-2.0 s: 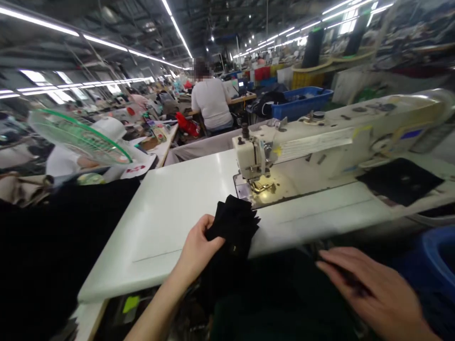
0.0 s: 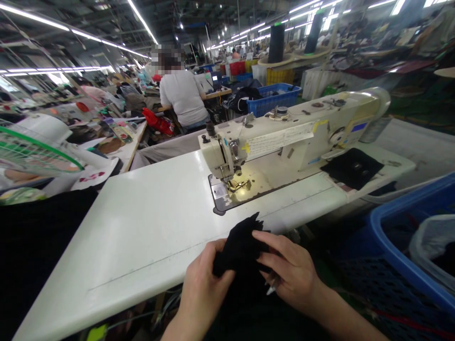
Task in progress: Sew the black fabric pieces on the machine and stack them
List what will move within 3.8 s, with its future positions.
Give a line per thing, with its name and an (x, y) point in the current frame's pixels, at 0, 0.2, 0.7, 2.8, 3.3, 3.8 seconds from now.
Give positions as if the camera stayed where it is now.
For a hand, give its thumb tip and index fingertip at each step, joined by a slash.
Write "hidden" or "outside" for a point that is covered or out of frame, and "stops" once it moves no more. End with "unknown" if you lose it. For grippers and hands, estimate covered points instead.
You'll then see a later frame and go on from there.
stack of black fabric pieces: (242, 256) (244, 254) (244, 256) (68, 302) outside (46, 327)
small thread snips: (274, 284) (275, 291) (281, 294) hidden hidden (89, 287)
left hand: (224, 267)/(228, 251) (224, 268)/(227, 254) (226, 267)/(227, 254) (47, 335)/(87, 267) outside/(1, 331) outside/(30, 283)
right hand: (263, 263)/(253, 255) (267, 267)/(256, 263) (269, 274)/(260, 264) unknown

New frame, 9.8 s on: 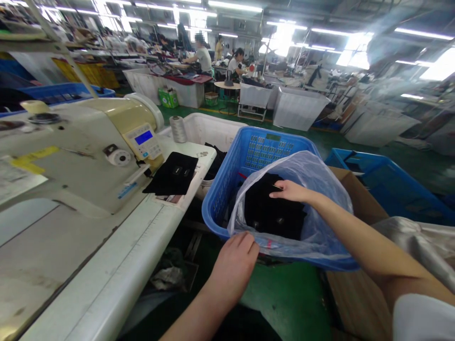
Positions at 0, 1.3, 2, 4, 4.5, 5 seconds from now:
bundle of black fabric pieces: (264, 188) (270, 190) (272, 191) (25, 293) (16, 294) (6, 290)
small thread snips: hidden hidden hidden hidden (53, 276) (65, 239)
translucent plastic bag: (291, 207) (293, 209) (298, 210) (237, 261) stops
left hand: (250, 251)/(257, 250) (246, 239)/(250, 229) (256, 241)/(257, 238) (73, 315)/(19, 298) (67, 335)/(29, 312) (103, 300)/(67, 275)
right hand: (269, 195)/(272, 197) (266, 186)/(266, 180) (270, 184)/(271, 179) unknown

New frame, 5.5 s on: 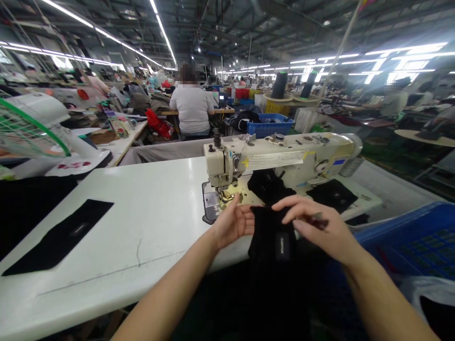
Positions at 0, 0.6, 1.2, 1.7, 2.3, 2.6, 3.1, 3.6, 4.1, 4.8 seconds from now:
black fabric piece with label: (272, 244) (216, 251) (212, 247) (213, 234) (214, 232) (215, 230) (216, 230) (216, 229) (216, 222) (215, 214)
small thread snips: (316, 221) (254, 260) (249, 268) (242, 270) (241, 265) (240, 263) (240, 260) (239, 259) (241, 267) (237, 251)
left hand: (251, 196)/(263, 209) (215, 222)/(214, 222) (214, 208)/(215, 211) (218, 202)/(220, 203) (218, 204)/(219, 207) (218, 203)/(220, 204) (218, 202)/(220, 202) (218, 206)/(222, 204) (221, 244)/(231, 237) (223, 254)/(231, 242)
right hand: (289, 219)/(283, 225) (235, 263)/(237, 270) (232, 266)/(233, 261) (238, 258)/(225, 254) (238, 252)/(228, 250) (239, 252)/(229, 250) (241, 250)/(230, 248) (243, 250)/(230, 249) (243, 254)/(230, 246) (242, 247)/(229, 243)

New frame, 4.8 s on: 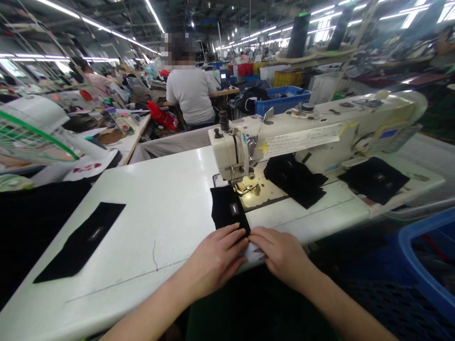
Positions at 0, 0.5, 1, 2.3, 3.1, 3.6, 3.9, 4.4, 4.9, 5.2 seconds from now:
black fabric piece with label: (229, 210) (223, 194) (218, 183) (213, 175) (210, 176) (199, 195) (196, 195) (187, 205) (70, 248) (69, 251)
black fabric piece with label: hidden hidden hidden hidden hidden hidden (299, 176) (303, 175) (309, 173) (315, 172)
small thread snips: (259, 251) (248, 224) hidden (258, 214) (259, 215) (306, 186) (322, 173) (336, 173) (358, 171) (381, 170)
left hand: (244, 258)/(251, 243) (238, 231)/(244, 220) (232, 208)/(236, 202) (229, 197)/(234, 192) (229, 196)/(233, 190) (216, 221)/(221, 211) (208, 210)/(213, 208) (180, 198)/(176, 191) (74, 240)/(68, 232) (156, 208)/(158, 208)
right hand: (265, 246)/(248, 242) (250, 220)/(242, 219) (243, 203)/(237, 201) (261, 214)/(252, 208) (262, 214)/(252, 210) (299, 183)/(299, 182) (315, 171)/(310, 168) unknown

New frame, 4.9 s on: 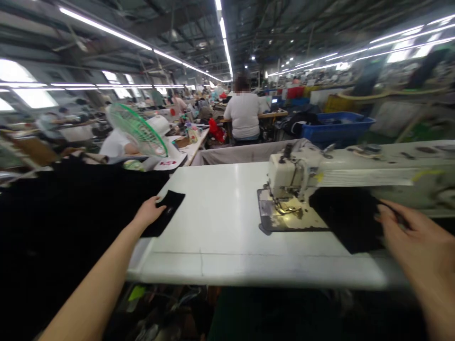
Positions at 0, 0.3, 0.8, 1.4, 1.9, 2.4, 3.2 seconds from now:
black fabric piece with label: (368, 207) (375, 206) (309, 255) (273, 242) (274, 243) (273, 239) (273, 236)
small thread snips: (433, 218) outside (378, 293) (324, 262) (311, 289) (304, 281) (296, 271)
left hand: (164, 208)/(162, 202) (221, 201)/(218, 202) (310, 252)/(309, 249) (267, 210)/(269, 213) (275, 212)/(275, 215) (274, 208)/(277, 209) (273, 209)/(276, 208)

